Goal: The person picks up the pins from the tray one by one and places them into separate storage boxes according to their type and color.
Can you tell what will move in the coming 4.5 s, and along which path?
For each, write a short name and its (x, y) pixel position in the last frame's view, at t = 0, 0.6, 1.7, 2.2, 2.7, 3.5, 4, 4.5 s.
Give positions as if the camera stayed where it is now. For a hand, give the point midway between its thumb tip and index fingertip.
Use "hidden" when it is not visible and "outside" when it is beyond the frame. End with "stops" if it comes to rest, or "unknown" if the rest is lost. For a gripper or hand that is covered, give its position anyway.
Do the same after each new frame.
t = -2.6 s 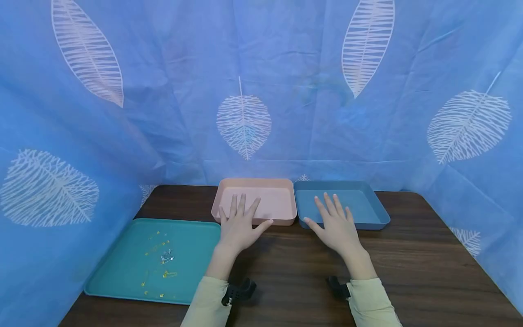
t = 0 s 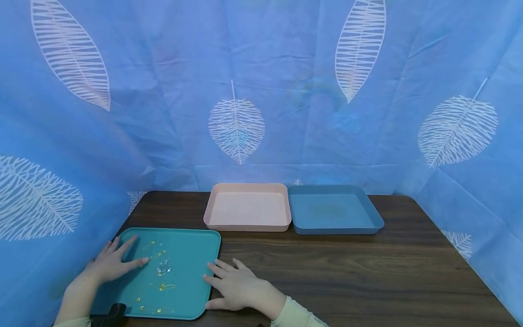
teal tray: (155, 272) (182, 277) (259, 281) (279, 279) (289, 276) stops
left hand: (146, 247) (163, 265) (221, 294) (243, 290) (252, 287) unknown
right hand: (209, 293) (239, 292) (314, 298) (335, 297) (344, 295) (335, 272) (319, 249) (311, 243)

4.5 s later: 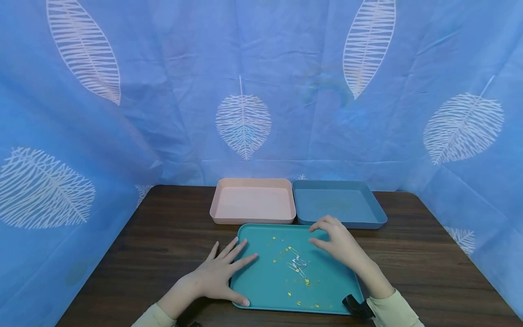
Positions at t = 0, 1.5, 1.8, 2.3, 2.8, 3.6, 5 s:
silver safety pin: hidden (304, 262) (304, 263) (305, 265) (305, 249) (293, 222) (280, 195)
left hand: (259, 275) (243, 209) stops
right hand: (316, 237) (315, 260) (316, 262) (319, 262) (321, 253) (308, 226) (294, 196)

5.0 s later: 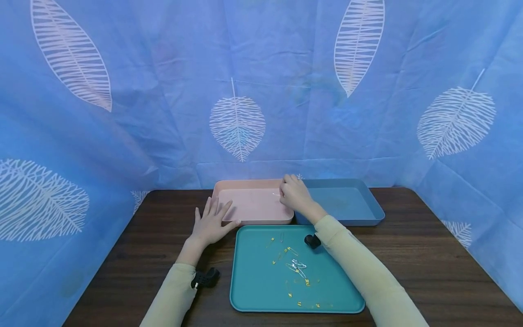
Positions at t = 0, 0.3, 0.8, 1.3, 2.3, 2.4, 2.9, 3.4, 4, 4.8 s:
right hand: (291, 196) (289, 194) (286, 192) (287, 189) (296, 197) (297, 200) (298, 216) (292, 231) stops

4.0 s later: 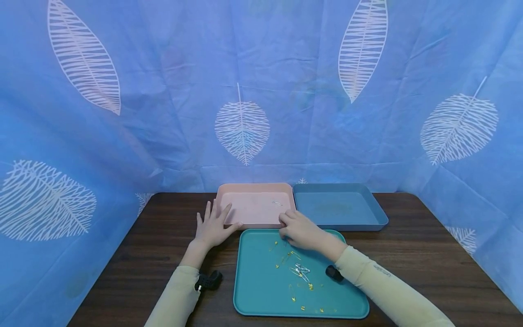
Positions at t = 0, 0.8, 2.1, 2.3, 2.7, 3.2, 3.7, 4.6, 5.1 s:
silver safety pin: (285, 243) (286, 241) (278, 211) (276, 208) (273, 204) (273, 206) stops
right hand: (291, 237) (295, 236) (290, 209) (288, 206) (284, 203) (284, 203) (286, 202) (292, 205) (301, 213)

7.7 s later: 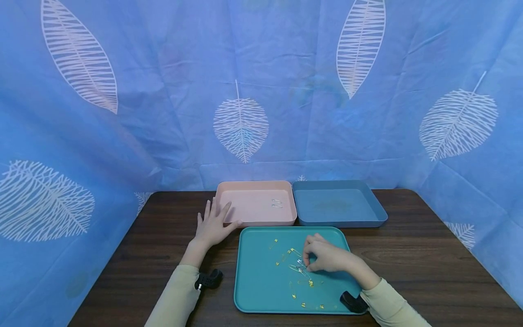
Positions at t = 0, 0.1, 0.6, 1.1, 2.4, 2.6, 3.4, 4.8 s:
silver safety pin: (304, 269) (304, 268) (306, 259) (301, 249) (281, 212) (278, 209) (269, 202) (262, 193)
right hand: (314, 269) (314, 268) (315, 259) (311, 247) (291, 214) (288, 211) (280, 200) (270, 190)

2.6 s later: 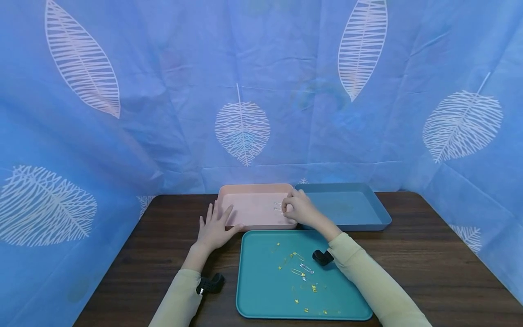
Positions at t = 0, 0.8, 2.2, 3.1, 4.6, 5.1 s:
silver safety pin: (280, 213) (271, 205) (264, 196) (268, 201) stops
right hand: (290, 214) (282, 203) (272, 192) (274, 194) (298, 217) (308, 232)

